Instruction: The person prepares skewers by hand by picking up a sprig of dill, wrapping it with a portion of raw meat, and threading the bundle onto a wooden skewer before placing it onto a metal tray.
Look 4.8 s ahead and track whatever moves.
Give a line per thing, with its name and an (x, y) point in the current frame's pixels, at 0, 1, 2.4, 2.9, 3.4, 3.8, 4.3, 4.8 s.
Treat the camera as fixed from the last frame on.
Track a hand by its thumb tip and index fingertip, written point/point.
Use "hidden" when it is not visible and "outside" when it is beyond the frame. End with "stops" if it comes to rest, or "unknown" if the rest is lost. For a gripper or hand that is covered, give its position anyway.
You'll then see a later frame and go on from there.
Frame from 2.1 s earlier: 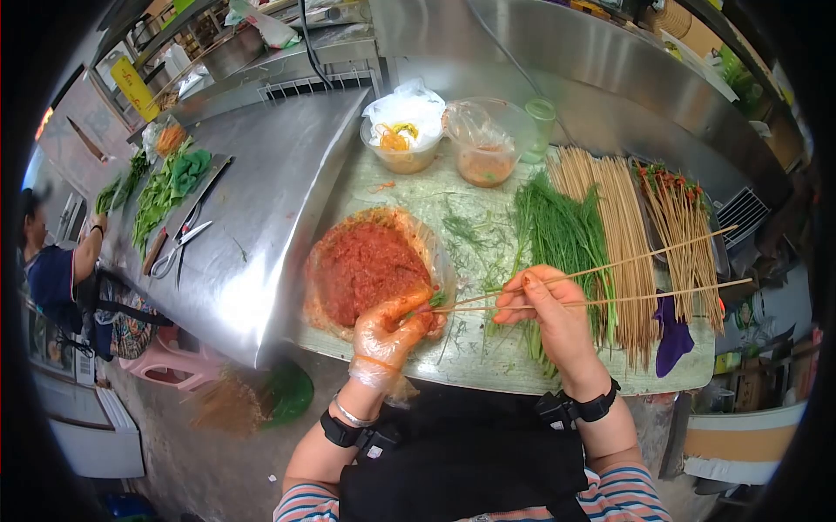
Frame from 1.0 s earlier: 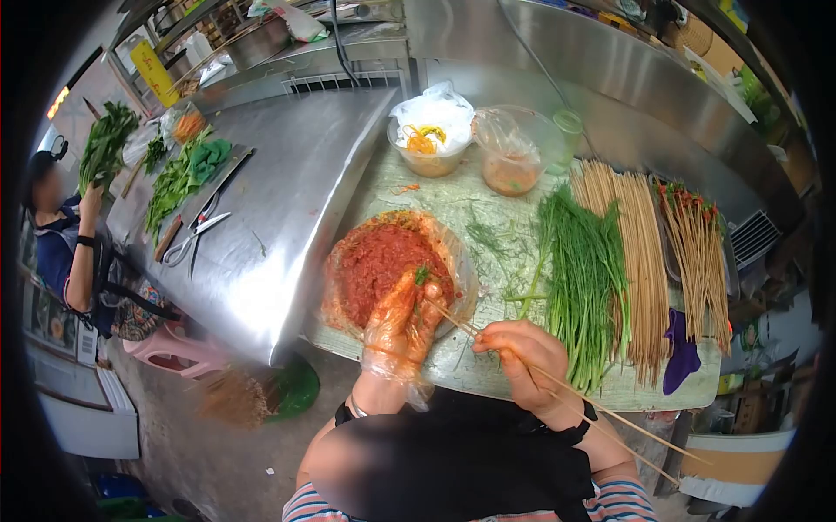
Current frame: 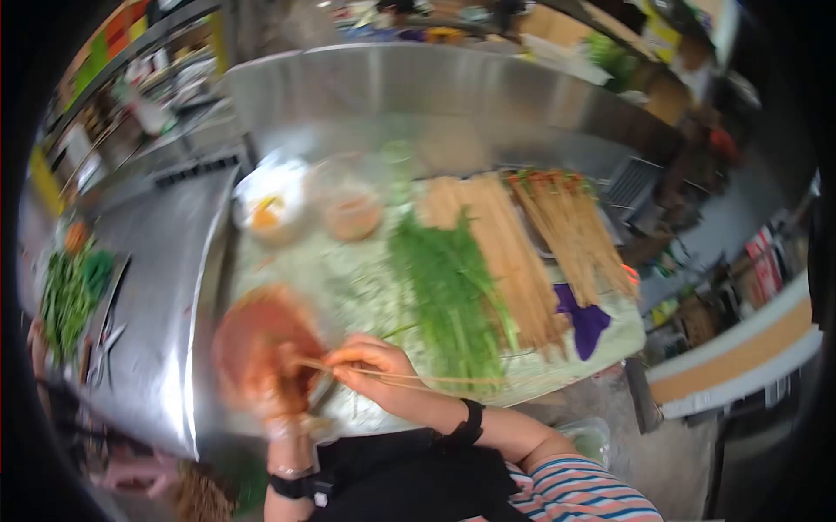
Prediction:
sprig of dill: hidden hidden hidden hidden hidden hidden (464, 265) (428, 336)
right hand: (345, 370)/(336, 362) (531, 230)/(524, 228) (469, 295)/(467, 292) (478, 308)/(476, 300) (499, 288)/(506, 273) (448, 319)/(457, 315) (479, 290)/(473, 283) (449, 318)/(436, 317)

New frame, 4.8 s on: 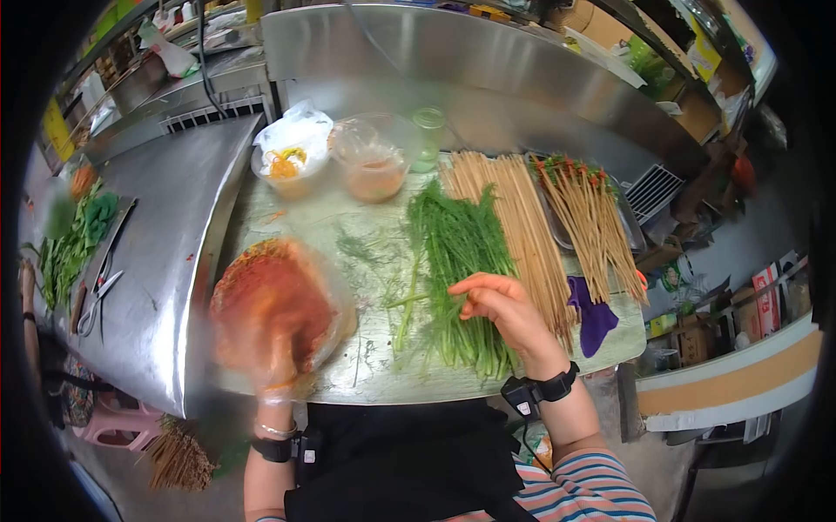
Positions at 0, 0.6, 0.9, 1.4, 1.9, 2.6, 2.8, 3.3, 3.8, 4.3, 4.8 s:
sprig of dill: (447, 309) (381, 349) (374, 352) (365, 337) (379, 358) (386, 363) (386, 364) (385, 370) (318, 349) (319, 316) (320, 315)
portion of raw meat: hidden hidden hidden hidden hidden (264, 324) (252, 339) (252, 325) (311, 350) (313, 330) (315, 327)
left hand: (278, 322)/(271, 299) (383, 363)/(380, 346) (353, 352)/(353, 336) (344, 349)/(347, 339) (300, 369)/(300, 354) (274, 327)/(271, 314) (247, 315)/(254, 314) (256, 327)/(255, 312) (306, 347)/(314, 331) (302, 328)/(300, 318) (305, 328)/(303, 316)
right hand: (471, 293)/(457, 290) (390, 342)/(385, 335) (389, 334)/(387, 319) (373, 348)/(368, 331) (398, 357)/(399, 350) (402, 362)/(403, 356) (400, 362)/(400, 356) (400, 366)/(401, 360) (330, 344)/(328, 336) (490, 244)/(490, 237) (529, 245)/(533, 250)

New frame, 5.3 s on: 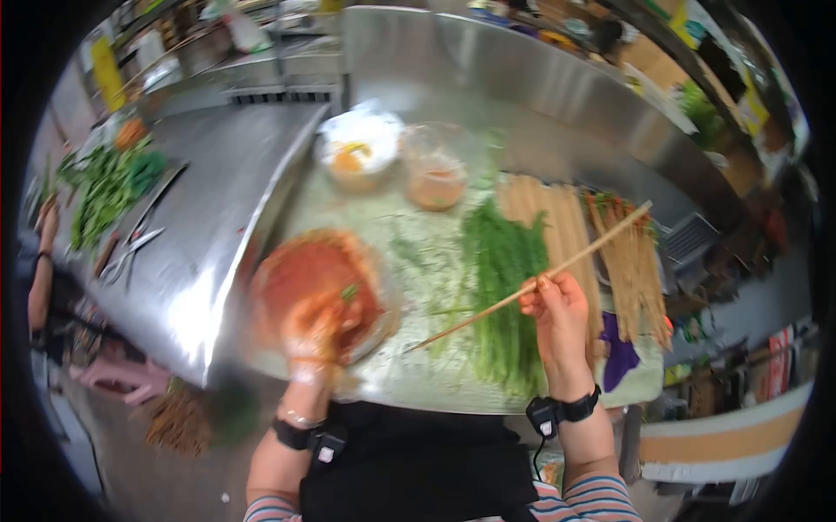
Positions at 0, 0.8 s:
sprig of dill: (349, 294) (364, 337)
portion of raw meat: (347, 309) (360, 342)
pair of wooden skewers: (532, 287) (498, 317)
left hand: (334, 305)/(331, 293) (354, 347)/(357, 328)
right hand: (545, 281)/(541, 279) (477, 301)/(458, 309)

